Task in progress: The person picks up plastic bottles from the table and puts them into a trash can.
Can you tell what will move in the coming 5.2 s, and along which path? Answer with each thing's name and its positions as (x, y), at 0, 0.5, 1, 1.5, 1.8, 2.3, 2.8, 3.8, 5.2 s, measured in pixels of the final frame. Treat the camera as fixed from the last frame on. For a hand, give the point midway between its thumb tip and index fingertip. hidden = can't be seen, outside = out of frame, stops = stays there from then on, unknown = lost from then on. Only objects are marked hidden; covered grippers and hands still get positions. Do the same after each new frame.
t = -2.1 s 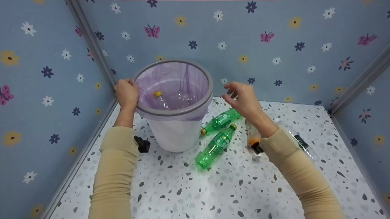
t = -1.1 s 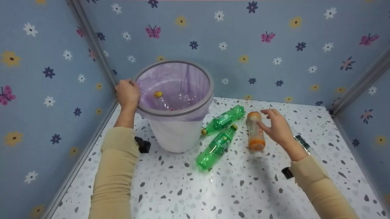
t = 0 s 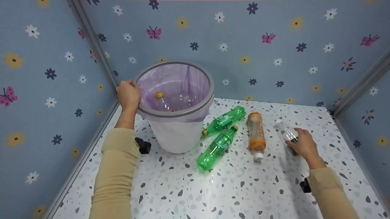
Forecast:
clear water bottle with dark green label: (291, 136) (291, 136) (290, 141) (291, 143) (291, 143) (291, 144) (287, 142) (269, 134) (251, 99)
right hand: (286, 132) (292, 137) (296, 141) (298, 146) (297, 147) (297, 148) (296, 143) (289, 126) (267, 99)

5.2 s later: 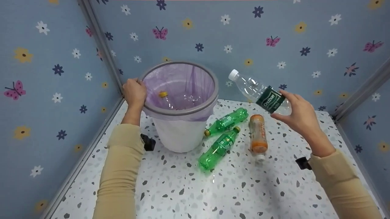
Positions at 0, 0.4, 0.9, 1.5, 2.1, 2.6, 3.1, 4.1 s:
clear water bottle with dark green label: (262, 95) (249, 86) (233, 78) (211, 72) (195, 71) (188, 75) (187, 79) (196, 84)
right hand: (271, 100) (258, 92) (241, 83) (221, 76) (204, 74) (197, 78) (193, 79) (203, 70)

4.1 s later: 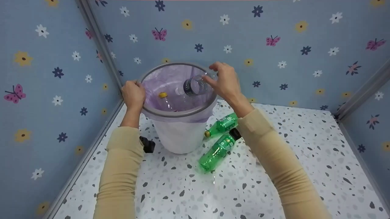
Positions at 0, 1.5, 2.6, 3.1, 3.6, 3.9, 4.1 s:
orange-labeled bottle with white cap: (253, 143) (253, 143) (253, 143) (259, 135) stops
right hand: (202, 71) (240, 103) (257, 128) (260, 135) (258, 138) stops

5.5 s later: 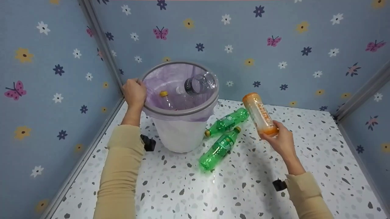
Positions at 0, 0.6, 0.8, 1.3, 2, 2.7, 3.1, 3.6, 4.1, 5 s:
orange-labeled bottle with white cap: (260, 116) (254, 107) (251, 104) (245, 93) (216, 82) (190, 77) (182, 75) (178, 80) (193, 104) (194, 103)
right hand: (263, 124) (258, 119) (257, 116) (252, 107) (226, 94) (200, 85) (190, 84) (185, 86) (189, 82) (208, 89)

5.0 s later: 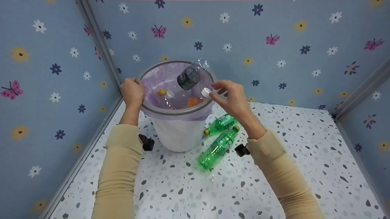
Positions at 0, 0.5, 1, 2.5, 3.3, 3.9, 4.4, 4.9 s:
right hand: (206, 88) (217, 104) (219, 119) (215, 141) (215, 145) (215, 148) (215, 150) (216, 146)

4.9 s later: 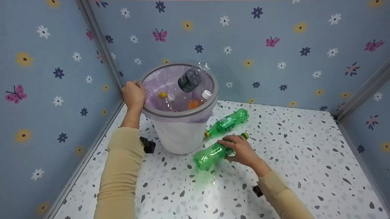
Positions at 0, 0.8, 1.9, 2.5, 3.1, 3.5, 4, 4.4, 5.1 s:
green soda bottle with yellow cap: (219, 151) (222, 139) (209, 95) (200, 85) (193, 88) (186, 92) (182, 99) stops
right hand: (217, 148) (221, 134) (206, 91) (197, 82) (187, 87) (182, 87) (178, 90) (190, 87) (215, 92)

